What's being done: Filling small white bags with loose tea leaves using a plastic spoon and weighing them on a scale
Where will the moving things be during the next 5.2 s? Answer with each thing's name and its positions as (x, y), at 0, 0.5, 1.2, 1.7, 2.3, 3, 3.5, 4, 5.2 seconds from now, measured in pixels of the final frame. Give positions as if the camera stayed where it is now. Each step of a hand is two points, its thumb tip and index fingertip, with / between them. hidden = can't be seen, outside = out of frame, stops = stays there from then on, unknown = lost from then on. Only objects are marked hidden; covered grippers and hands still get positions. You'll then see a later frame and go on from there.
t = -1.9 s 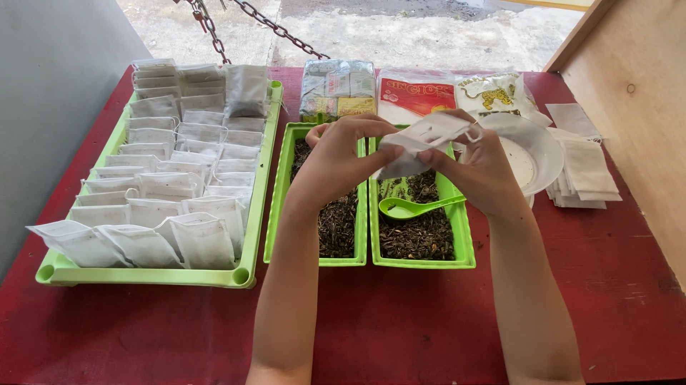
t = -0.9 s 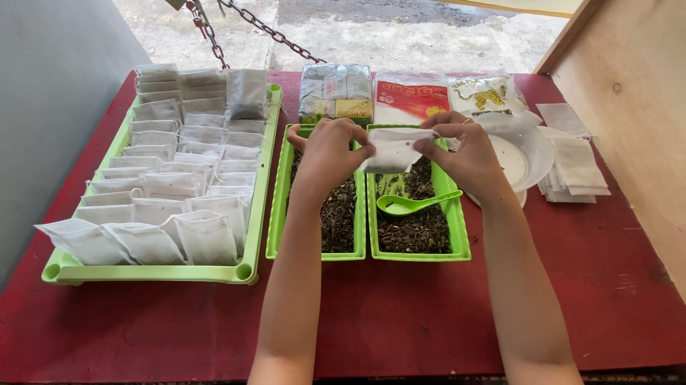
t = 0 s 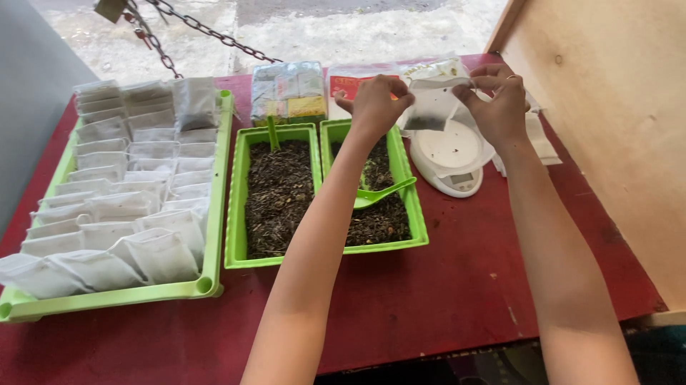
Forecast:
white filled tea bag: (432, 103) (458, 116) (452, 113) (453, 113) (453, 113) (264, 92) (185, 121) (195, 113) (188, 119)
left hand: (412, 98)/(409, 100) (437, 111)/(439, 110) (424, 105)/(418, 99) (438, 106)/(425, 99) (439, 97)/(433, 103) (237, 79)/(238, 82) (145, 118)/(158, 118) (173, 98)/(175, 99) (512, 132)/(510, 130)
right hand: (451, 86)/(462, 82) (485, 115)/(487, 113) (500, 117)/(498, 108) (478, 106)/(477, 105) (480, 101)/(483, 99) (285, 80)/(285, 75) (196, 109)/(199, 107) (225, 113)/(220, 109) (514, 140)/(517, 133)

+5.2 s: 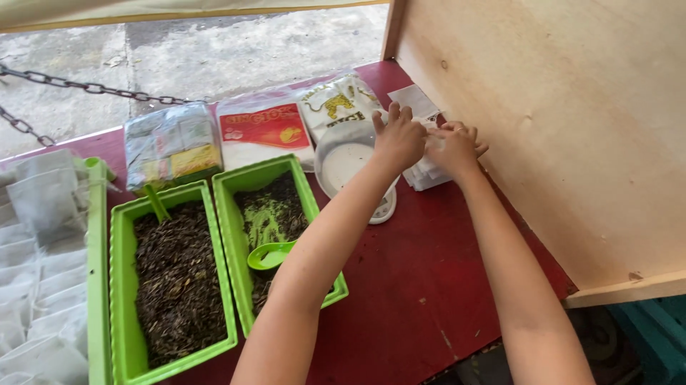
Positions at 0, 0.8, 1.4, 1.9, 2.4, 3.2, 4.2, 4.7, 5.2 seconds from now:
white drawstring tea bag: hidden (424, 140) (428, 144) (422, 142) (295, 131) (234, 216) (239, 258) (207, 245) (208, 250)
left hand: (422, 142)/(421, 140) (412, 156)/(405, 144) (413, 143)/(413, 142) (412, 139)/(413, 138) (276, 128)/(269, 117) (198, 213)/(202, 207) (224, 235)/(214, 228) (195, 225)/(192, 225) (214, 233)/(209, 222)
right hand: (427, 147)/(429, 138) (435, 135)/(440, 135) (442, 144)/(440, 126) (429, 136)/(426, 128) (311, 123)/(314, 121) (239, 203)/(242, 193) (207, 236)/(230, 225) (213, 228)/(204, 213) (211, 234)/(210, 223)

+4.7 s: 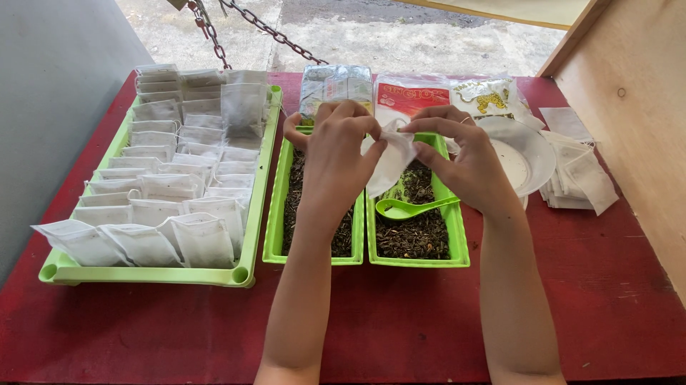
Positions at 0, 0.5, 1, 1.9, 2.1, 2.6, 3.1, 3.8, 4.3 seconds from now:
white drawstring tea bag: (390, 160) (393, 164) (394, 156) (396, 159) (397, 150) (400, 133) (401, 140) (408, 140) (397, 150)
left hand: (383, 143)/(382, 142) (401, 153)/(403, 141) (381, 140)/(384, 138) (388, 149)/(384, 145) (389, 140)/(383, 135) (386, 144)/(384, 143) (376, 142)/(376, 141) (408, 187)/(395, 156) (422, 183)/(397, 132)
right hand: (410, 145)/(403, 132) (404, 150)/(407, 141) (416, 146)/(423, 133) (416, 142)/(423, 135) (407, 149)/(412, 134) (410, 144)/(415, 135) (419, 147)/(426, 141) (431, 122)/(434, 119) (416, 141)/(418, 132)

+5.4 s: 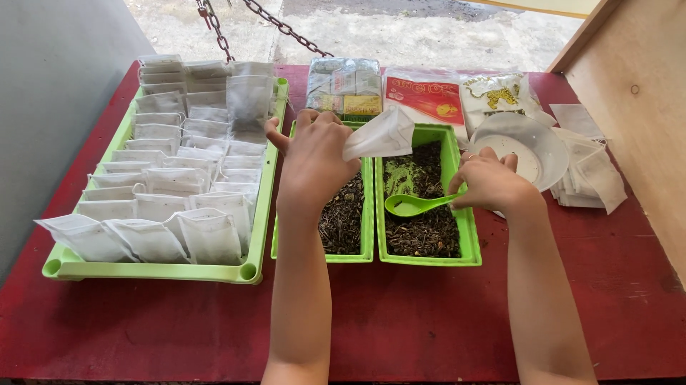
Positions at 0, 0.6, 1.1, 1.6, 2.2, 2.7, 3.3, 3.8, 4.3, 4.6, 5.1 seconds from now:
white drawstring tea bag: (382, 135) (384, 135) (390, 144) (391, 153) (382, 157) (407, 152) (405, 132) (388, 118) (388, 119) (389, 118) (429, 130)
green plastic spoon: (420, 203) (423, 168) (441, 190) (434, 175) (461, 142) (473, 125) (498, 104) (504, 96) (418, 184) (423, 201) (423, 201)
left hand: (351, 160)/(351, 148) (356, 160)/(353, 149) (361, 167)/(358, 158) (353, 174)/(354, 169) (342, 181)/(350, 177) (404, 190)/(378, 181) (409, 164)/(382, 147) (389, 150)/(370, 133) (387, 147)/(367, 129) (388, 148)/(367, 129) (431, 165)/(408, 143)
right hand: (455, 208)/(452, 201) (439, 147)/(444, 148) (449, 167)/(449, 163) (453, 145)/(459, 145) (517, 106)/(511, 121) (517, 102)/(506, 111) (540, 127)/(526, 108) (566, 87)/(556, 95) (436, 159)/(436, 163) (458, 176)/(467, 182) (427, 149)/(427, 137)

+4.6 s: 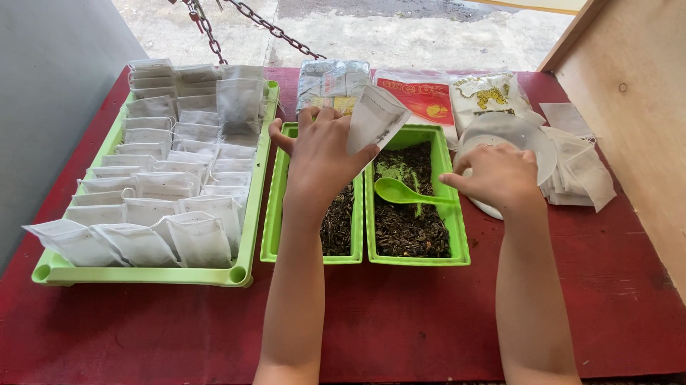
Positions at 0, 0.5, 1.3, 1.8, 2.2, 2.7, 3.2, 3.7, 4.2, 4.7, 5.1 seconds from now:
white drawstring tea bag: (376, 119) (415, 129) (412, 130) (418, 124) (413, 119) (407, 116) (411, 115) (418, 116) (426, 107) (411, 122) (407, 132)
left hand: (375, 148)/(355, 129) (417, 165)/(395, 143) (385, 130)/(385, 132) (397, 130)/(398, 131) (412, 170)/(389, 139) (397, 168)/(387, 151) (400, 162)/(391, 154) (413, 163)/(397, 146) (408, 164)/(397, 141) (404, 165)/(392, 149) (405, 149)/(394, 134)
right hand: (446, 175)/(456, 181) (412, 148)/(412, 137) (447, 126)/(443, 128) (427, 146)/(430, 126) (423, 145)/(427, 134) (415, 154)/(416, 140) (418, 153)/(419, 139) (419, 156)/(419, 142) (421, 148)/(421, 140) (424, 160)/(425, 142) (424, 157)/(423, 142)

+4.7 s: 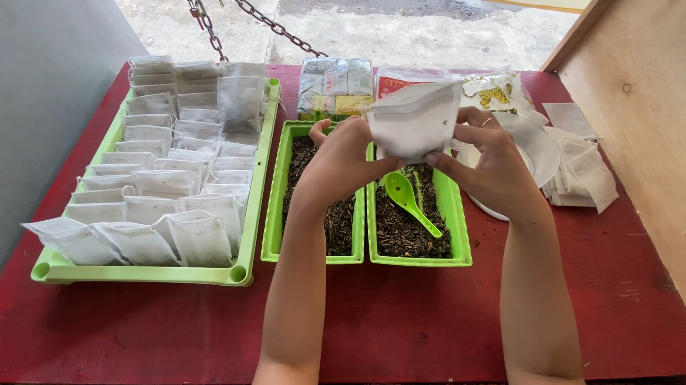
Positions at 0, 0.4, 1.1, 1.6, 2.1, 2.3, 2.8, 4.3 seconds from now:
white drawstring tea bag: (415, 122) (410, 132) (413, 154) (420, 154) (414, 165) (418, 162) (411, 165) (411, 167)
left hand: (407, 165)/(395, 148) (409, 149)/(397, 134) (416, 174)/(410, 168) (400, 182)/(388, 178) (407, 157)/(403, 151) (407, 164)/(389, 148) (400, 154)/(395, 150) (415, 153)/(410, 152)
right hand: (427, 160)/(428, 142) (427, 158)/(427, 142) (418, 155)/(418, 146) (432, 145)/(432, 138) (424, 151)/(424, 142) (424, 149)/(435, 141) (407, 157)/(421, 148) (423, 149)/(427, 141)

